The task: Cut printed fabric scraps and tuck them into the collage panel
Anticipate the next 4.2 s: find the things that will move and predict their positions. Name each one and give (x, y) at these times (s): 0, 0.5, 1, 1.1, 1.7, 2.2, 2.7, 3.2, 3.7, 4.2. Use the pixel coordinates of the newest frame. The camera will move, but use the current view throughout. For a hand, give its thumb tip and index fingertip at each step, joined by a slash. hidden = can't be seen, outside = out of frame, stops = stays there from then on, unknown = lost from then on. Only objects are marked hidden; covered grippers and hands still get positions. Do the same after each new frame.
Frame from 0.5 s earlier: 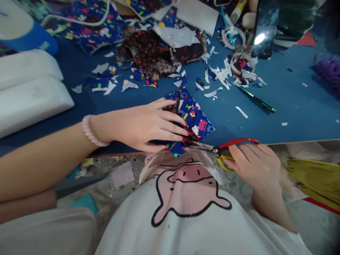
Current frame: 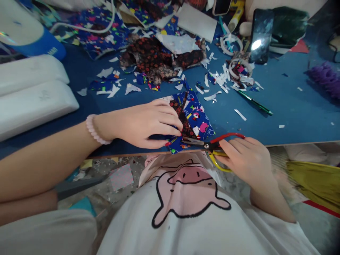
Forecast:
scissors with red and yellow handles: (211, 147) (214, 146) (213, 147) (212, 148) (210, 148) (210, 149) (208, 150) (203, 147) (201, 149) (199, 149)
left hand: (170, 140)/(177, 140) (170, 137)/(176, 141) (172, 138)/(180, 144) (171, 139)/(180, 146) (173, 136)/(178, 141) (183, 143)/(184, 150) (181, 152)/(183, 153) (163, 146)/(170, 144) (176, 146)/(179, 146) (173, 150)/(177, 149)
right hand: (215, 150)/(224, 149) (217, 148)/(225, 144) (216, 150)/(224, 146) (216, 151)/(223, 146) (212, 152)/(221, 149) (212, 152)/(220, 149) (213, 151)/(218, 150) (210, 150)/(215, 149) (208, 149)/(213, 149) (203, 151)/(211, 148)

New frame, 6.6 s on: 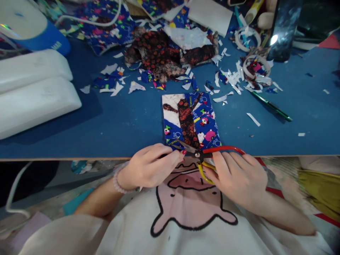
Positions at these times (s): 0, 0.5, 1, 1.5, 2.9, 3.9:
scissors with red and yellow handles: (201, 157) (201, 157) (199, 156) (201, 158) (234, 163) (241, 160)
blue printed fabric collage panel: (190, 122) (189, 122) (190, 122) (192, 123) (198, 121) (199, 122)
left hand: (178, 159)/(180, 156) (179, 159)/(179, 156) (178, 159)/(180, 155) (178, 160)/(181, 159) (186, 150)/(186, 135) (176, 150)/(188, 146)
right hand: (204, 162)/(214, 157) (205, 160)/(214, 160) (207, 159)/(213, 158) (205, 161)/(214, 162) (236, 166)/(237, 160) (242, 163)/(239, 158)

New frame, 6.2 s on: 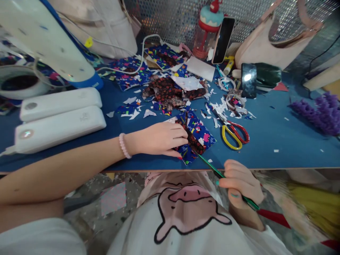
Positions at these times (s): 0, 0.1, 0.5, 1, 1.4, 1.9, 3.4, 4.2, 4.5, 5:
green craft knife: (227, 181) (227, 181) (224, 181) (229, 179) (226, 176) (224, 175) (221, 179) (217, 175) (220, 175) (217, 172)

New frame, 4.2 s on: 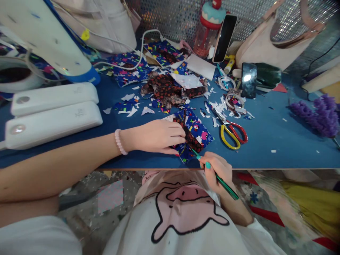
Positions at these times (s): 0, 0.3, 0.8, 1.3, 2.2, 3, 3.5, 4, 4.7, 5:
green craft knife: (215, 174) (217, 174) (215, 171) (216, 172) (216, 175) (221, 183) (224, 184) (229, 188) (220, 188) (219, 186)
left hand: (181, 154)/(183, 143) (180, 154)/(182, 141) (180, 154)/(182, 141) (179, 154)/(181, 142) (180, 152)/(182, 141) (180, 153)/(182, 141) (179, 152)/(181, 141) (179, 154)/(191, 148) (180, 153)/(188, 152) (179, 155)/(181, 152)
right hand: (206, 165)/(198, 165) (209, 165)/(201, 165) (209, 163)/(200, 162) (206, 162)/(199, 163) (208, 166)/(201, 167) (214, 172)/(205, 173) (218, 177)/(209, 178) (223, 183)/(211, 176) (217, 191)/(207, 185) (215, 189)/(204, 184)

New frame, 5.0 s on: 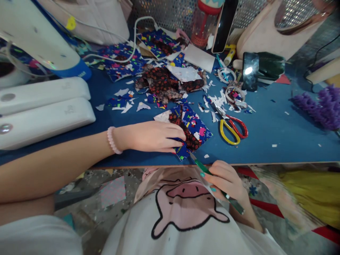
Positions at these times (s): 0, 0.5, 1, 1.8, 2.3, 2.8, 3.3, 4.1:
green craft knife: (217, 183) (219, 185) (217, 181) (228, 187) (228, 187) (229, 187) (228, 186) (231, 142)
left hand: (176, 151)/(179, 148) (177, 151)/(179, 148) (176, 151)/(181, 146) (178, 151)/(183, 145) (178, 153)/(183, 147) (178, 153)/(186, 149) (177, 152)/(185, 151) (181, 163)/(183, 151)
right hand: (213, 186)/(203, 181) (215, 188)/(203, 181) (213, 184)/(203, 178) (224, 188)/(210, 179) (221, 180)/(206, 173) (223, 182)/(208, 174) (222, 180)/(208, 173) (221, 142)/(216, 134)

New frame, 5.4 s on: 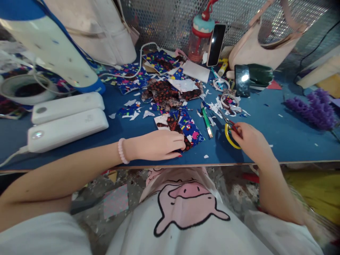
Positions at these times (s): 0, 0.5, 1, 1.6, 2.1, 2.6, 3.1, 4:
scissors with red and yellow handles: (227, 125) (225, 149) (210, 159) (209, 156) (210, 155) (204, 154) (204, 154) (199, 153)
right hand: (231, 131)/(232, 128) (227, 156)/(229, 149) (214, 164)/(216, 157) (213, 160)/(215, 155) (215, 159)/(216, 154) (209, 158)/(209, 153) (209, 158)/(209, 154) (204, 156)/(204, 154)

